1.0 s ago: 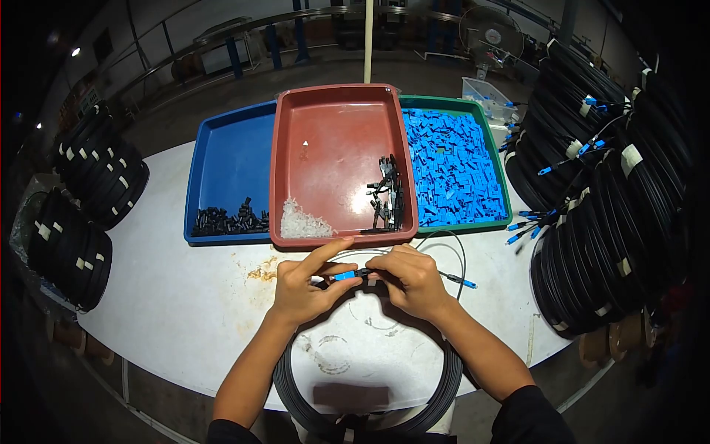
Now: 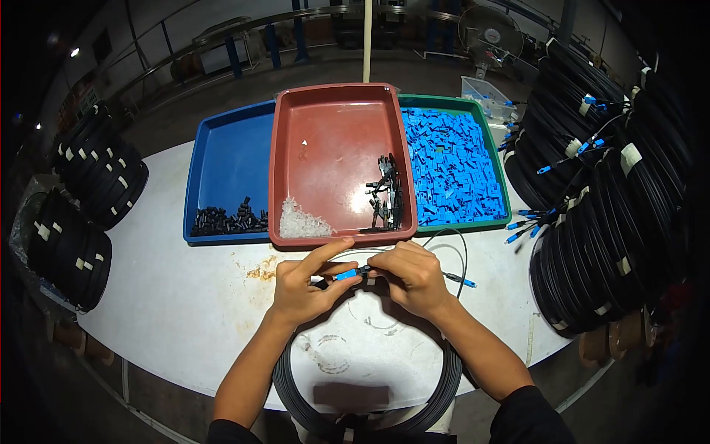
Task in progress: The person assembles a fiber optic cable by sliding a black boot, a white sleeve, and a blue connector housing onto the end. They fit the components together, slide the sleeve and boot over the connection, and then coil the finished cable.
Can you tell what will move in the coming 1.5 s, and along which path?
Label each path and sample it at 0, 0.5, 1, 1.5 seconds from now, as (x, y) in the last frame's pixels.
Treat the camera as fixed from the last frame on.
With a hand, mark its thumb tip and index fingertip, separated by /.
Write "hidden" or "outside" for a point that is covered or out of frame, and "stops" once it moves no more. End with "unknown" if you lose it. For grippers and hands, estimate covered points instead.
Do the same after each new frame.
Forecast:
left hand: (356, 279)/(348, 241) (303, 259)/(299, 245) (263, 279)/(262, 261) (432, 336)/(427, 286)
right hand: (378, 273)/(373, 264) (401, 251)/(396, 235) (392, 260)/(385, 250) (406, 234)/(400, 223)

